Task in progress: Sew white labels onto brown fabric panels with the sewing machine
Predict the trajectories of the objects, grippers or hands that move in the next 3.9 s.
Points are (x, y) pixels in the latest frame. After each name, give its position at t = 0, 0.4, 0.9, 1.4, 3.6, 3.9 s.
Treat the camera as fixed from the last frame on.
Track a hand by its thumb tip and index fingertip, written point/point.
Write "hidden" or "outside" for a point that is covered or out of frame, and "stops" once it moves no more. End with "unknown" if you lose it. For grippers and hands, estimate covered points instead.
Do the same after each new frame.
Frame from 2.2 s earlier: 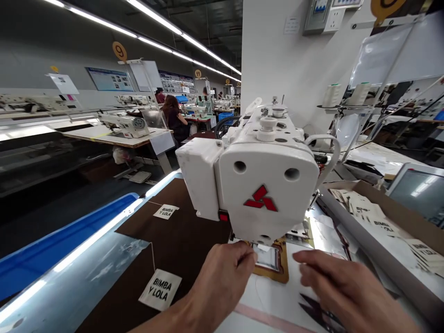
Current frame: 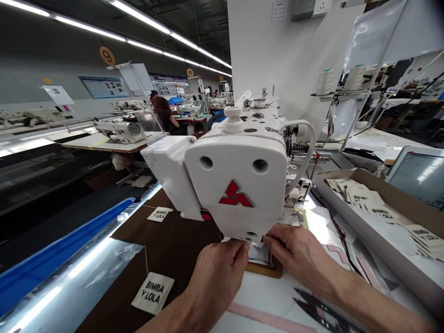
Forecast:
thin white sewing thread: (250, 246) (250, 245) (252, 253) (255, 262) (266, 278) (254, 280)
right hand: (270, 238)/(271, 253) (269, 238)/(272, 252) (271, 239)/(277, 256) (271, 239)/(279, 256) (278, 281)/(282, 324) (257, 282)/(265, 317)

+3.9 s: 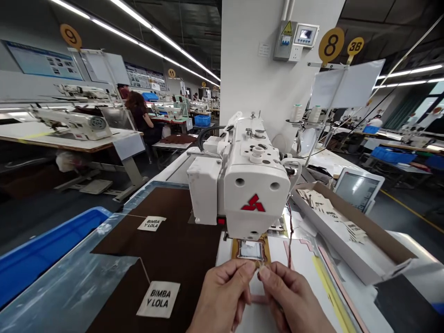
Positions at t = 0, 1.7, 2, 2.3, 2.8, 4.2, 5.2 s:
thin white sewing thread: (257, 267) (245, 259) hidden hidden hidden hidden hidden
left hand: (252, 260)/(255, 283) (237, 285)/(251, 257) (206, 287)/(218, 292) (180, 289)/(197, 290) unknown
right hand: (264, 265)/(266, 293) (250, 249)/(251, 264) (252, 248)/(255, 262) (252, 248)/(258, 264) (251, 247)/(256, 264) (250, 241)/(249, 241) (254, 245)/(253, 247)

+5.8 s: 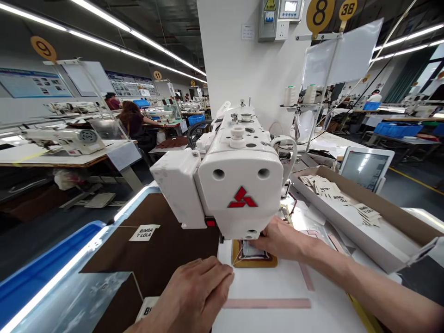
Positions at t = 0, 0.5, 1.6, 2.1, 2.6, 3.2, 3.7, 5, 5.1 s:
black and yellow thread snips: hidden hidden hidden (308, 250) (281, 240) (268, 244) (273, 240) (261, 242) (260, 242)
thin white sewing thread: hidden hidden (260, 267) (246, 259) hidden hidden hidden (253, 276) hidden
left hand: (227, 275)/(233, 287) (240, 265)/(243, 269) (246, 275)/(245, 295) (237, 261)/(234, 280) (238, 251)/(240, 252) stops
right hand: (256, 243)/(253, 245) (256, 243)/(251, 246) (286, 274)/(280, 282) (312, 255)/(315, 256) (287, 248)/(282, 247) (270, 250)/(279, 259) (273, 242)/(282, 253) (264, 245)/(266, 255) (264, 246)/(266, 254)

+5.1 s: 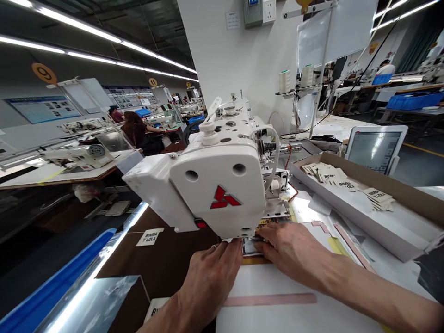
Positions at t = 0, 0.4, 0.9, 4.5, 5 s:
black and yellow thread snips: (259, 239) (257, 239) (256, 240) hidden (304, 252)
right hand: (264, 242)/(267, 250) (262, 242)/(267, 251) (260, 242)/(263, 249) (366, 183)/(368, 176) unknown

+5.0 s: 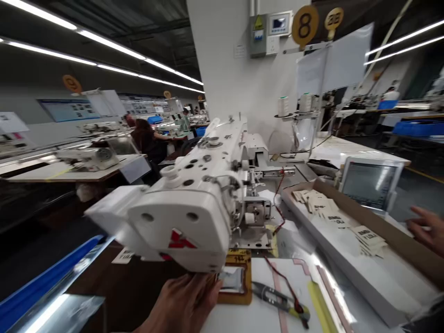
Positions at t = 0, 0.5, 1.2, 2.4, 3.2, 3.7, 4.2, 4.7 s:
thin white sewing thread: hidden hidden hidden hidden (213, 303) (205, 319) (214, 292) (206, 288)
left hand: (219, 284)/(215, 281) (208, 286)/(205, 296) (207, 292)/(212, 290) outside (202, 304)/(206, 321) (199, 314)/(206, 332) (193, 314)/outside (188, 302)/(195, 317)

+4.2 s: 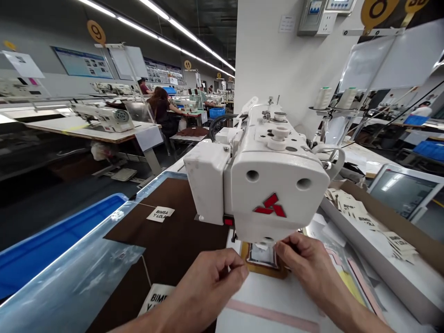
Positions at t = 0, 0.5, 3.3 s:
thin white sewing thread: (261, 256) (252, 251) (253, 252)
left hand: (245, 269)/(241, 288) (235, 259)/(241, 272) (236, 257)/(239, 271)

